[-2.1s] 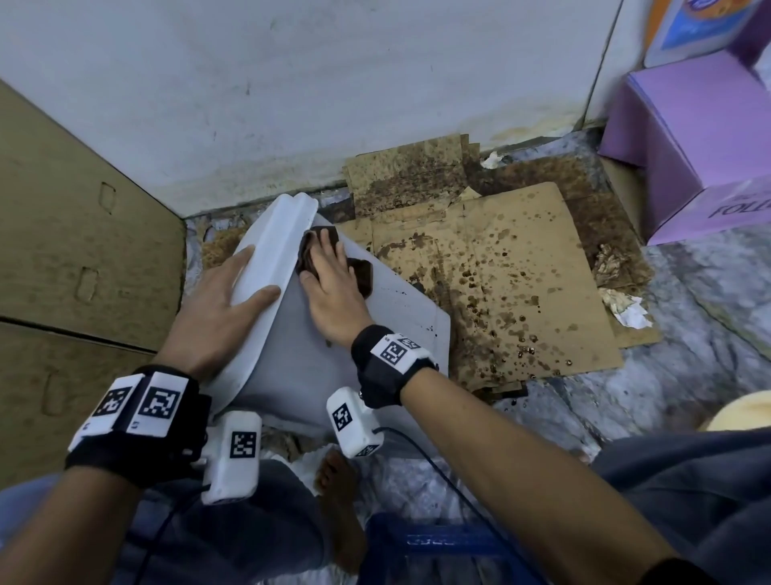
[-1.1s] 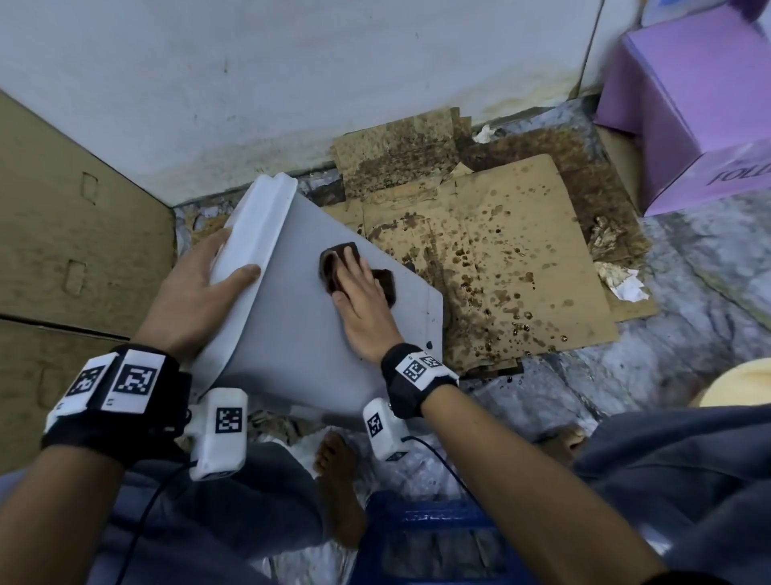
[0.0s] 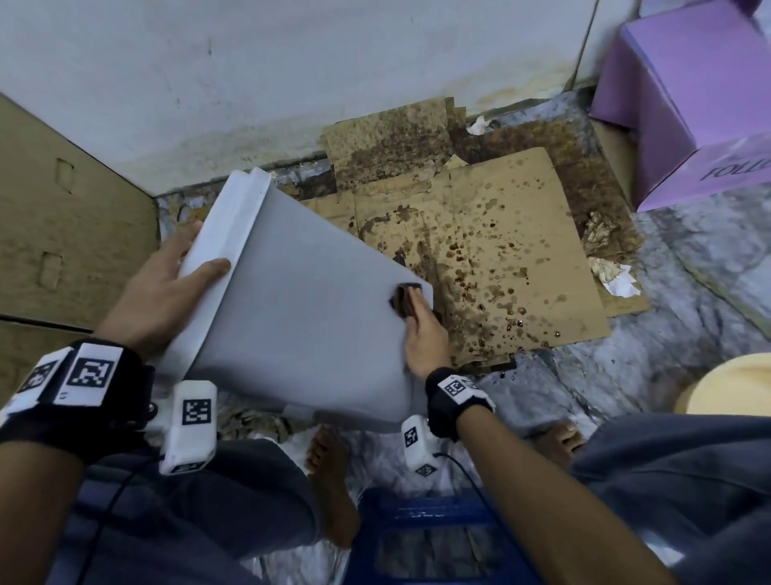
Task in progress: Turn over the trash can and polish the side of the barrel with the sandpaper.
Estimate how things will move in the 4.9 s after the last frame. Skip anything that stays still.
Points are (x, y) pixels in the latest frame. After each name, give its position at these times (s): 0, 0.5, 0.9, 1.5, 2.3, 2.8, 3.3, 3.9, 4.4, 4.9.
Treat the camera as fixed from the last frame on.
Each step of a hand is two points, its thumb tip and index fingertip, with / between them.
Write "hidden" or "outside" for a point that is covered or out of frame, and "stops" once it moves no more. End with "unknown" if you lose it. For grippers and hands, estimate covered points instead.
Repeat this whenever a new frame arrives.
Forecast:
grey pedal trash can with white lid: (295, 308) (299, 309) (304, 304) (303, 301) (293, 305) (300, 307) (304, 302) (297, 293) (287, 316) (286, 321)
folded dark brown sandpaper: (406, 299) (417, 292) (427, 312) (424, 308) (343, 319) (423, 319) (432, 254) (256, 334) (398, 304) (339, 218)
left hand: (228, 256)/(206, 221) (227, 249)/(211, 214) (236, 250)/(215, 210) (236, 249)/(221, 213) (227, 243)/(212, 213) (223, 246)/(212, 215) (234, 254)/(210, 217) (223, 245)/(206, 217) (218, 272)/(198, 233) (236, 268)/(211, 229)
right hand: (410, 319)/(410, 289) (430, 299)/(428, 271) (439, 321)/(432, 306) (426, 317)/(429, 304) (349, 336)/(346, 304) (428, 327)/(422, 311) (434, 259)/(437, 249) (263, 329)/(267, 304) (404, 295)/(409, 286) (339, 204)/(352, 195)

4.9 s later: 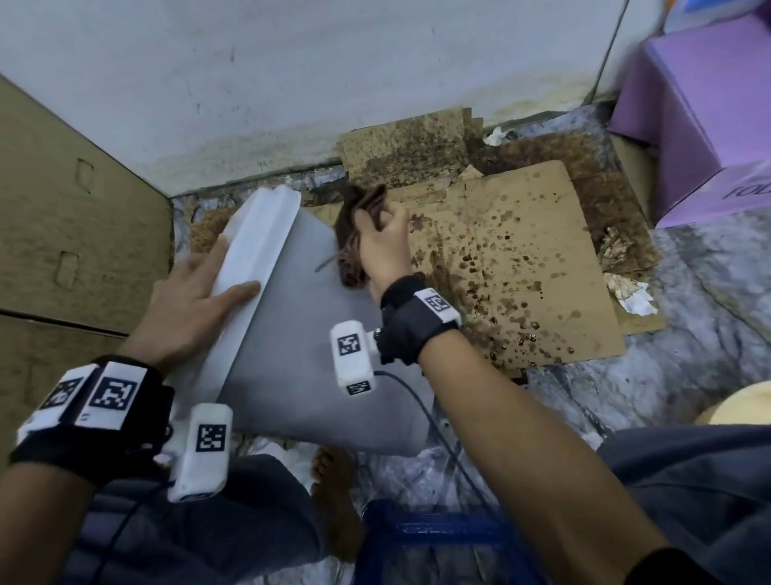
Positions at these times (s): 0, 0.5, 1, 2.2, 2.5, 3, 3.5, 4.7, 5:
grey pedal trash can with white lid: (301, 332) (313, 338) (323, 347) (318, 342) (317, 342) (317, 344) (321, 347) stops
folded dark brown sandpaper: (357, 229) (365, 247) (380, 225) (395, 271) (380, 235) (355, 250) (441, 294) (445, 289) (458, 316)
left hand: (254, 278)/(230, 237) (272, 281)/(239, 244) (298, 277)/(258, 229) (283, 250)/(252, 217) (290, 254)/(258, 219) (282, 262)/(251, 225) (276, 269)/(248, 231) stops
right hand: (357, 215)/(371, 207) (367, 257)/(368, 246) (381, 225)/(383, 223) (387, 279)/(399, 275) (381, 238)/(377, 239) (362, 255)/(361, 243) (449, 294)/(445, 295) (447, 296)/(447, 280) (460, 320)/(460, 309)

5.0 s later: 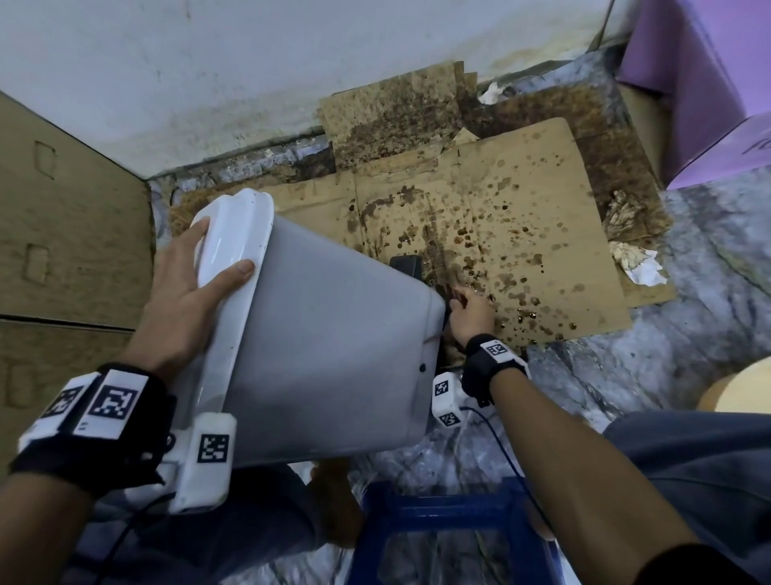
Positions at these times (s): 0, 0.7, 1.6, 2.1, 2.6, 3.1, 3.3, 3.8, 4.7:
grey pedal trash can with white lid: (307, 338) (306, 387) (303, 389) (271, 332) (276, 215) (292, 223) (286, 219) (270, 223) (301, 218)
folded dark brown sandpaper: (453, 296) (329, 249) (352, 267) (300, 219) (316, 176) (336, 161) (292, 123) (248, 159) (342, 158)
left hand: (244, 259)/(214, 217) (278, 322)/(225, 252) (305, 296)/(244, 227) (226, 255)/(181, 167) (242, 235)/(188, 124) (243, 118)/(215, 87) (230, 97)/(208, 91) (188, 125)/(155, 78) (255, 116)/(216, 59)
right hand: (454, 299)/(455, 288) (333, 249)/(328, 234) (357, 271)/(349, 251) (302, 225)/(296, 192) (320, 191)/(320, 153) (337, 161)/(340, 130) (303, 153)/(303, 107) (264, 196)/(269, 137) (354, 188)/(356, 142)

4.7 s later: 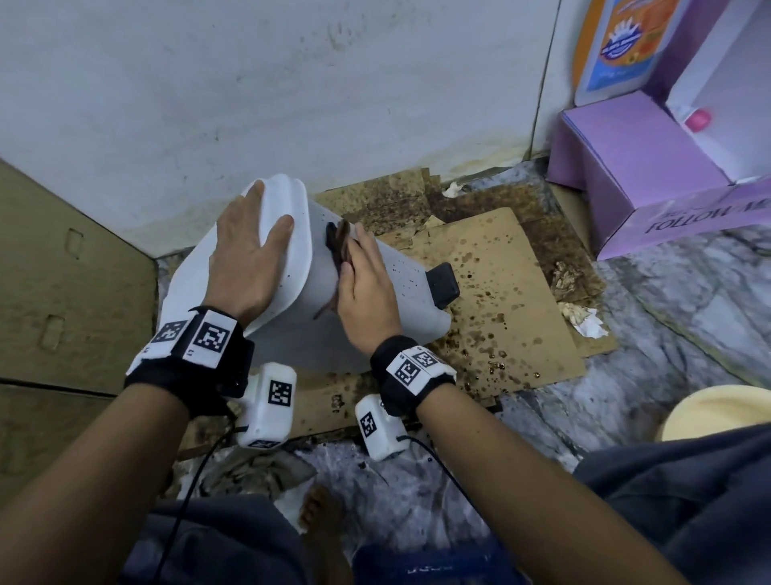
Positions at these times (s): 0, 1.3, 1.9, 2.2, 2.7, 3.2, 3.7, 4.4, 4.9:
grey pedal trash can with white lid: (307, 283) (302, 280) (301, 282) (295, 286) (306, 286) (304, 286) (285, 288) (278, 296) (280, 295)
folded dark brown sandpaper: (339, 241) (405, 277) (383, 275) (401, 301) (446, 285) (449, 322) (282, 225) (266, 256) (333, 242)
left hand: (281, 216)/(255, 180) (257, 213)/(234, 183) (249, 216)/(225, 186) (229, 221)/(208, 190) (231, 217)/(209, 188) (229, 224)/(206, 194) (235, 229)/(211, 198) (224, 239)/(201, 206) (219, 253)/(197, 216)
right hand: (347, 262)/(348, 230) (417, 293)/(414, 271) (396, 296)/(393, 268) (418, 332)/(409, 292) (453, 310)/(454, 273) (458, 340)/(457, 312) (295, 254)/(289, 216) (287, 277)/(267, 238) (349, 260)/(339, 234)

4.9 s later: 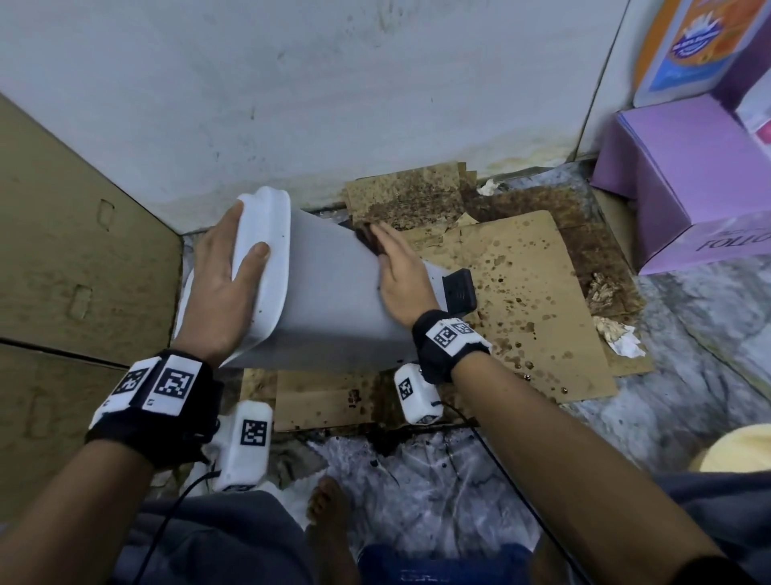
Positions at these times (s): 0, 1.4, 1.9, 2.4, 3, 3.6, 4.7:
grey pedal trash can with white lid: (313, 289) (308, 304) (313, 298) (299, 297) (294, 298) (303, 295) (309, 291)
folded dark brown sandpaper: (369, 236) (281, 221) (406, 224) (319, 232) (296, 240) (412, 256) (439, 245)
left hand: (255, 241)/(235, 200) (241, 261)/(218, 217) (233, 267)/(212, 223) (218, 247)/(196, 209) (203, 248)/(187, 214) (198, 249)/(188, 216) (207, 246)/(193, 211)
right hand: (384, 257)/(375, 228) (294, 236)/(285, 209) (409, 212)/(400, 205) (333, 238)/(321, 222) (311, 247)/(295, 221) (408, 253)/(396, 236) (449, 247)/(424, 232)

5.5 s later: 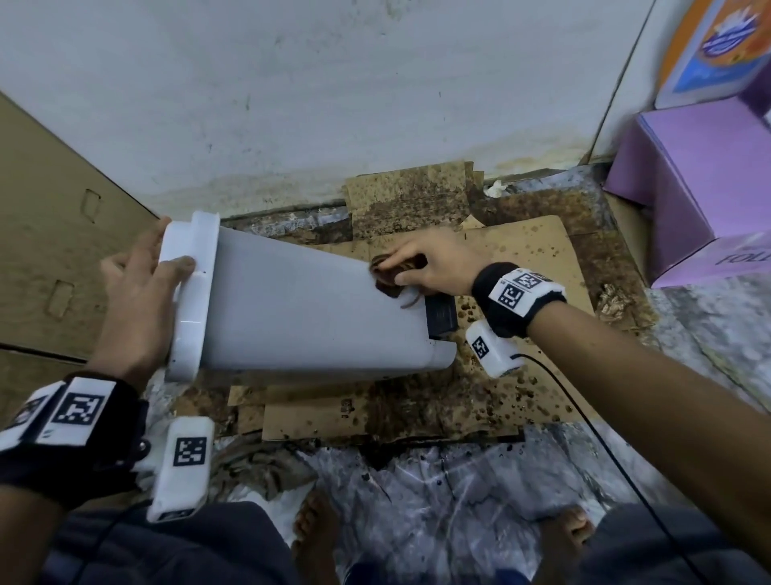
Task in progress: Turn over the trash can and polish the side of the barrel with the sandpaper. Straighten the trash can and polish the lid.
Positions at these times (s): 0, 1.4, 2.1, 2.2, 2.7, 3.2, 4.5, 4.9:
grey pedal trash can with white lid: (295, 302) (296, 311) (274, 323) (270, 322) (267, 320) (252, 327) (273, 324) (271, 331)
folded dark brown sandpaper: (393, 273) (348, 271) (297, 290) (288, 291) (337, 243) (356, 232) (332, 317) (375, 320)
left hand: (182, 254)/(170, 211) (191, 246)/(179, 207) (207, 243)/(184, 207) (212, 244)/(188, 206) (211, 254)/(191, 209) (190, 246)/(190, 228) (261, 233)/(261, 191) (249, 300)/(256, 251)
right hand: (396, 281)/(382, 268) (347, 274)/(337, 252) (302, 296)/(287, 268) (300, 303)/(277, 282) (342, 247)/(331, 227) (361, 221)/(351, 208) (318, 334)/(323, 304) (362, 319)/(357, 282)

